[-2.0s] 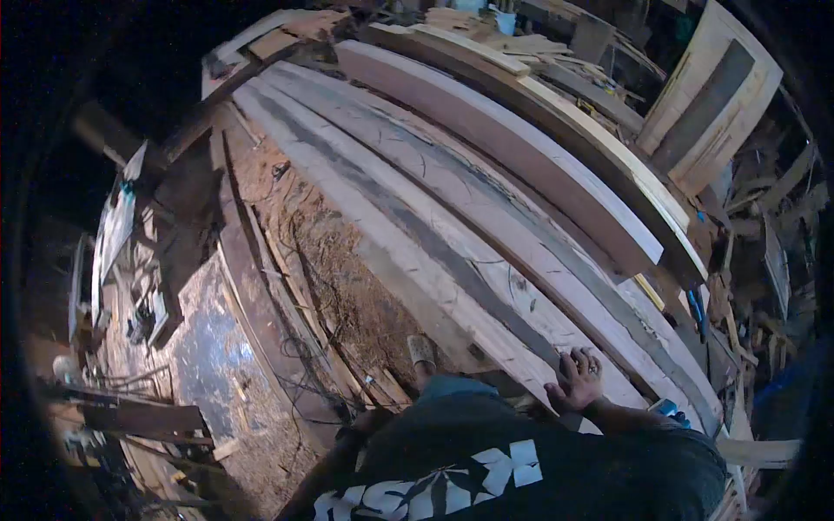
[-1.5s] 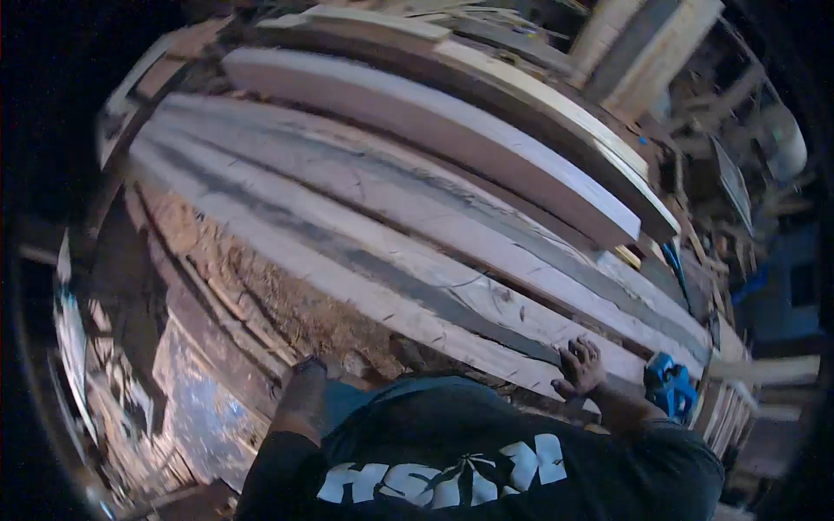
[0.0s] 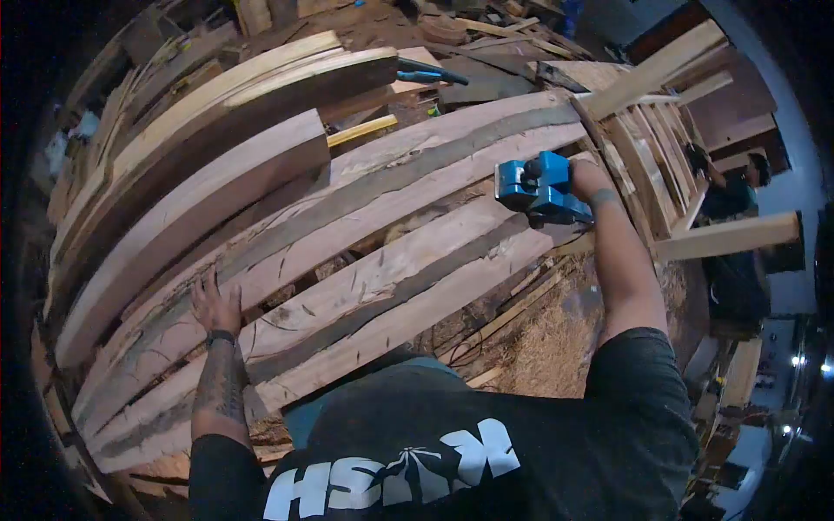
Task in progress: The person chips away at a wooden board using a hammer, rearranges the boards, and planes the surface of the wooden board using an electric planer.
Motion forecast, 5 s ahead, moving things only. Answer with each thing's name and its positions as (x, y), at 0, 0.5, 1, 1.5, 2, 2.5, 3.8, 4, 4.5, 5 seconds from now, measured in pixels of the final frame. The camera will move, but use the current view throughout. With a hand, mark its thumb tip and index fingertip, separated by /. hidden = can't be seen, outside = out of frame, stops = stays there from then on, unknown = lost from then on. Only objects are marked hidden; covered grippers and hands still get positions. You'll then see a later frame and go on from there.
blue electric planer: (540, 189) (485, 235) (455, 267) (437, 253) stops
long wooden board with a dark stripe and ragged edge: (319, 215) (319, 215) (319, 215) (231, 275) (254, 273) (241, 282) (262, 274) (252, 275) (229, 286) (195, 305)
left hand: (234, 288)/(210, 268) (236, 290)/(209, 271) (211, 299)/(187, 286) (135, 366)/(145, 356) (146, 349)/(160, 337) (156, 341)/(169, 329) (158, 342)/(171, 333) (156, 344)/(165, 335) (143, 349)/(148, 336) (131, 359)/(136, 348)
right hand: (576, 178)/(572, 168) (525, 212)/(522, 210) (502, 252)/(493, 234) (391, 240)/(383, 196) (379, 187)/(388, 202) (369, 193)/(377, 209) (389, 191)/(376, 188) (381, 190)/(366, 190) (405, 187)/(392, 189) (406, 186)/(395, 194)

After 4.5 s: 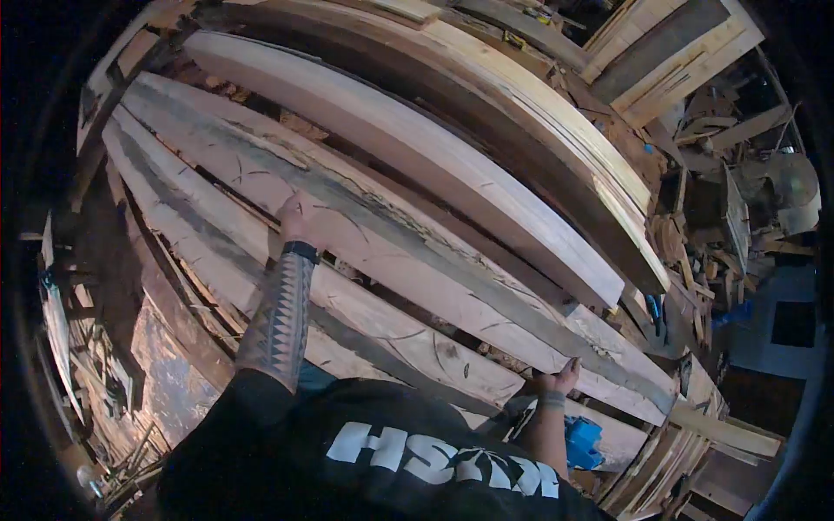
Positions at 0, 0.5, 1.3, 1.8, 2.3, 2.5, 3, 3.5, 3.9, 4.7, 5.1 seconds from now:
blue electric planer: (577, 440) (577, 440) (577, 440) (577, 440) (577, 440) (577, 440) (565, 462) (570, 451) (565, 481) (596, 483) (604, 473)
long wooden board with a dark stripe and ragged edge: (410, 247) (378, 221) (455, 212) (501, 248) (530, 209) stops
left hand: (297, 191)/(315, 190) (281, 189)/(295, 184) (305, 88)/(325, 92) (433, 168)/(425, 123) (567, 503)/(630, 371) outside outside (441, 360)/(437, 342) (438, 353)/(427, 327) (514, 386)/(506, 363) (517, 390)/(507, 368)
right hand: (577, 359)/(567, 345) (583, 366)/(569, 355) (652, 354)/(643, 333) (627, 356)/(648, 343) (654, 461)/(670, 451) (641, 476)/(655, 467) (576, 465)/(596, 456) (572, 464)/(588, 451) (569, 488)/(562, 481) (605, 484)/(599, 479) (614, 473)/(608, 472)

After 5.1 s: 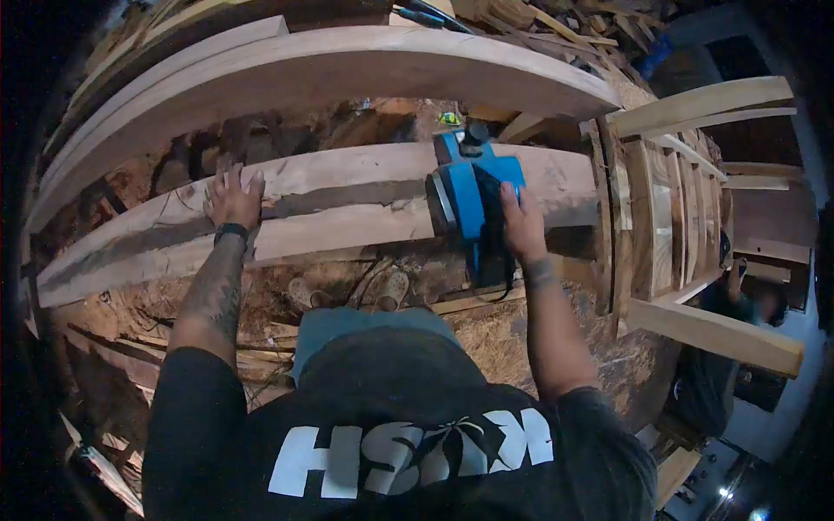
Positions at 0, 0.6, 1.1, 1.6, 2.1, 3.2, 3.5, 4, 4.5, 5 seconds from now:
blue electric planer: (477, 199) (480, 185) (510, 209) (525, 234) (540, 232) (505, 223) (465, 176) (472, 196) (450, 202) (456, 210)
left hand: (258, 177)/(236, 166) (259, 177)/(237, 166) (259, 179)/(236, 166) (272, 197)/(242, 193) (272, 196)/(243, 190) (275, 193)/(244, 191) (277, 194)/(244, 192) (277, 195)/(245, 191) (271, 200)/(244, 194) (268, 201)/(245, 195)
right hand: (504, 191)/(507, 203) (511, 176)/(510, 187) (541, 198)/(535, 208) (562, 229)/(558, 228) (581, 229)/(576, 234) (546, 224)/(539, 227) (499, 174)/(499, 183) (502, 195)/(500, 199) (475, 217)/(477, 218) (479, 220)/(480, 218)

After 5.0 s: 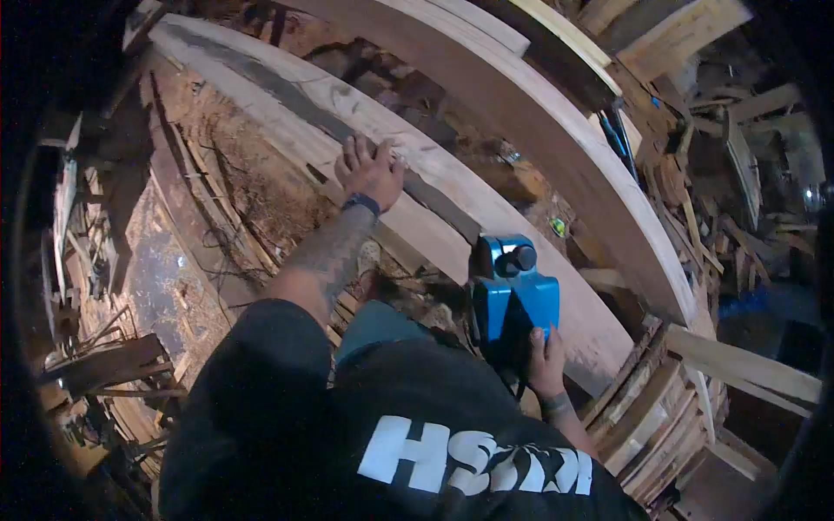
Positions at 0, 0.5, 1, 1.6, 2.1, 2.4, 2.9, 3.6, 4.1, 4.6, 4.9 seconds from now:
blue electric planer: (513, 300) (514, 284) (521, 272) (508, 276) (479, 221) (467, 245) (445, 238) (414, 175) (408, 192) (423, 236) (431, 207)
left hand: (399, 161)/(386, 138) (399, 161)/(388, 138) (400, 161)/(388, 137) (391, 152)/(375, 129) (347, 116)/(328, 98) (350, 117)/(330, 99) (350, 120)/(331, 100) (343, 115)/(332, 100) stops
right hand: (533, 324)/(532, 322) (537, 297)/(532, 300) (539, 284)/(535, 290) (532, 284)/(528, 291) (497, 228)/(493, 242) (487, 269)/(486, 276) (460, 261)/(460, 262) (420, 177)/(427, 189) (417, 204)/(422, 213) (428, 257)/(437, 261) (439, 216)/(444, 228)

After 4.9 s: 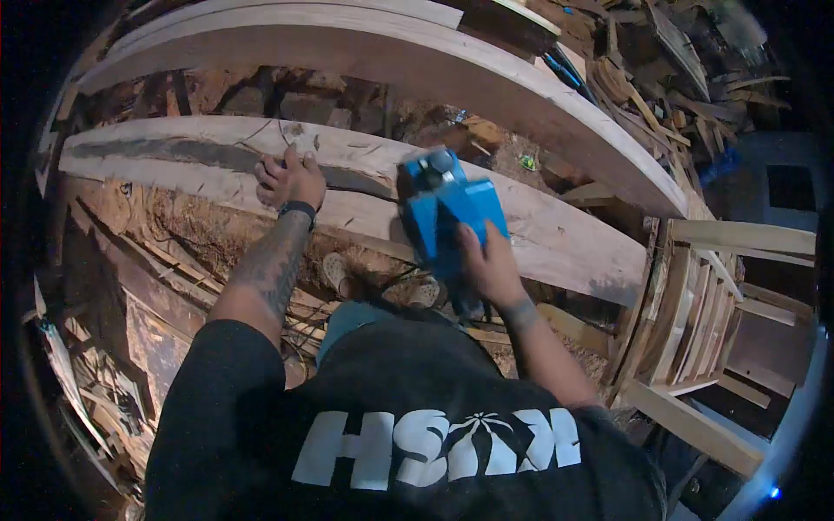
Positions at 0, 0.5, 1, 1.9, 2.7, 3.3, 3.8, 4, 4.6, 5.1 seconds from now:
blue electric planer: (453, 219) (470, 207) (495, 214) (530, 271) (499, 219) (445, 214) (380, 189) (390, 218) (370, 210) (371, 219)
left hand: (308, 158)/(288, 146) (309, 157)/(289, 144) (309, 157)/(289, 145) (309, 157)/(287, 145) (309, 157)/(288, 145) (295, 157)/(273, 144) (219, 173)/(212, 194) (221, 173)/(207, 203) stops
right hand: (468, 226)/(471, 231) (487, 210)/(489, 219) (515, 218)/(514, 229) (556, 278)/(550, 279) (521, 223)/(520, 236) (463, 213)/(468, 220) (394, 182)/(400, 198) (409, 222)/(413, 227) (390, 217)/(397, 214) (396, 223)/(398, 229)

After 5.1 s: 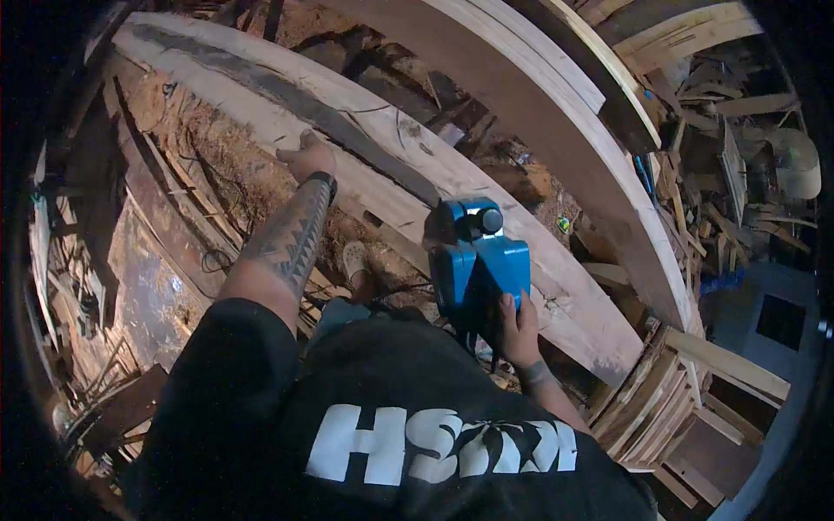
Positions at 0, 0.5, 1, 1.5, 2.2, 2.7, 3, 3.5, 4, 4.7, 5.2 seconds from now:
blue electric planer: (480, 267) (486, 281) (489, 274) (496, 262) (510, 300) (508, 291) (513, 252) (523, 270) (531, 300) (559, 272) (570, 287)
left hand: (309, 132)/(278, 155) (309, 131)/(282, 154) (318, 137)/(278, 144) (312, 127)/(282, 153) (306, 131)/(275, 154) (308, 133)/(280, 151) (309, 136)/(285, 149) (309, 130)/(278, 155) (310, 131)/(274, 154) (318, 132)/(283, 137) (376, 139)/(342, 129)
right hand: (505, 284)/(498, 285) (504, 305)/(501, 300) (504, 296)/(504, 294) (503, 281)/(508, 280) (519, 321)/(518, 317) (529, 309)/(525, 305) (531, 273)/(538, 256) (532, 287)/(529, 288) (543, 316)/(539, 314) (559, 275)/(549, 278) (569, 285)/(554, 289)

